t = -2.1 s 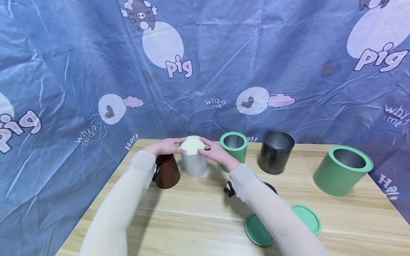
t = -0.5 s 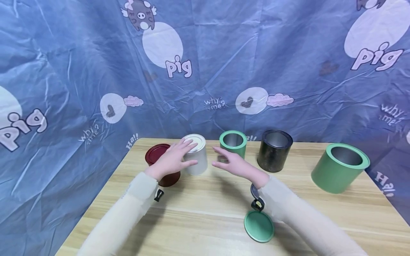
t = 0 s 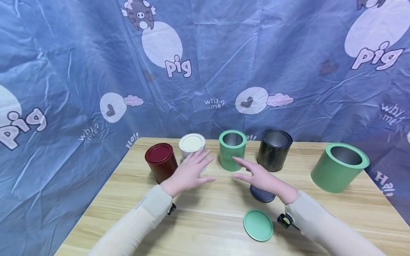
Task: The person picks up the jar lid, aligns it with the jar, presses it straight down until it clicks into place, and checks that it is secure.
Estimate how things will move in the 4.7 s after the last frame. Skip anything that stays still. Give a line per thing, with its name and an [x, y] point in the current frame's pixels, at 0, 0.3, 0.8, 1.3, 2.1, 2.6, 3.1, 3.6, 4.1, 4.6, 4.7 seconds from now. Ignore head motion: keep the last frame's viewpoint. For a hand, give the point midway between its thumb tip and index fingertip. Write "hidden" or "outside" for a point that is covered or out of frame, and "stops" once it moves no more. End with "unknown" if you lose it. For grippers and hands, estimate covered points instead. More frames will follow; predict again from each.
left hand: [219, 169] [233, 183] [250, 203] [256, 219] [256, 225] stops
right hand: [238, 167] [253, 175] [267, 192] [275, 216] [273, 228] stops

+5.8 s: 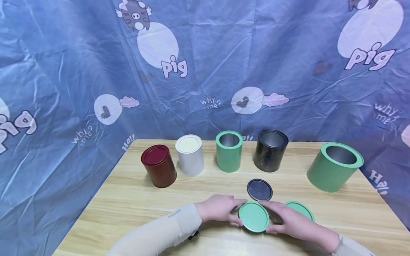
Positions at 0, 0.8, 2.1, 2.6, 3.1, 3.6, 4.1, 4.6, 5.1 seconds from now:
green jar lid: [254, 217] [252, 203] [242, 172] [237, 160] [235, 151] [231, 143] [231, 138] stops
left hand: [250, 216] [249, 201] [238, 172] [233, 159] [231, 150] [228, 143] [228, 137] stops
right hand: [265, 217] [265, 203] [256, 173] [252, 159] [250, 150] [245, 141] [244, 136] stops

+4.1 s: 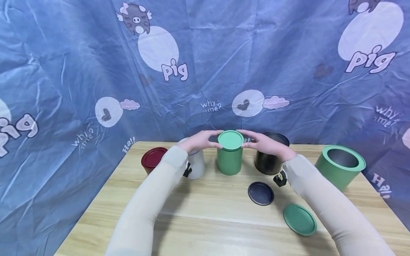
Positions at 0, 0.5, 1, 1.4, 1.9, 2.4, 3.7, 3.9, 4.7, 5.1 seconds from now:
left hand: [228, 139] [228, 137] [227, 140] [227, 141] [227, 142] [228, 143] [227, 143] [227, 143] [229, 142] [237, 143]

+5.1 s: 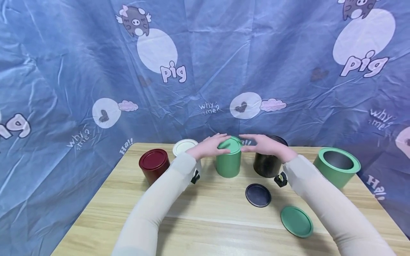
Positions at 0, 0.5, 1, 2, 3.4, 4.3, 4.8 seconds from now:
left hand: [235, 144] [241, 151] unknown
right hand: [245, 143] [254, 148] [268, 164] [278, 194] [273, 200] stops

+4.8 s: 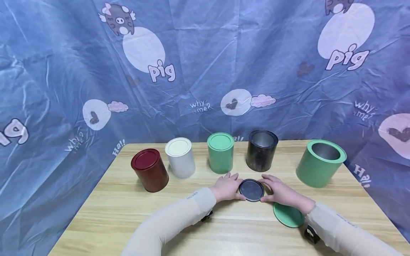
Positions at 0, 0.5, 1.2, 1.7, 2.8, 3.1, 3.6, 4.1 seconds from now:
black jar lid: [251, 190] [251, 190] [252, 187] [254, 185] [259, 176] [260, 170] [264, 163] [266, 155]
left hand: [249, 192] [250, 192] [251, 190] [253, 189] [257, 176] [257, 171] [262, 162] [263, 154]
right hand: [264, 193] [264, 193] [266, 189] [266, 187] [273, 177] [275, 172] [280, 164] [281, 155]

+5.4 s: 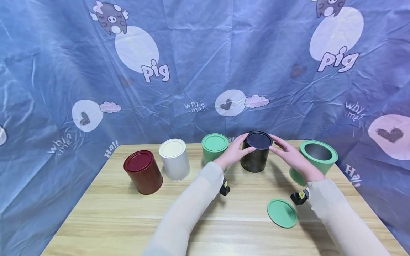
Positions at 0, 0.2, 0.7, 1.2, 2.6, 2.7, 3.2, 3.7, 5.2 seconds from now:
left hand: [257, 140] [256, 140] [255, 137] [255, 138] [255, 138] [255, 138] [256, 139] [257, 139] [256, 174]

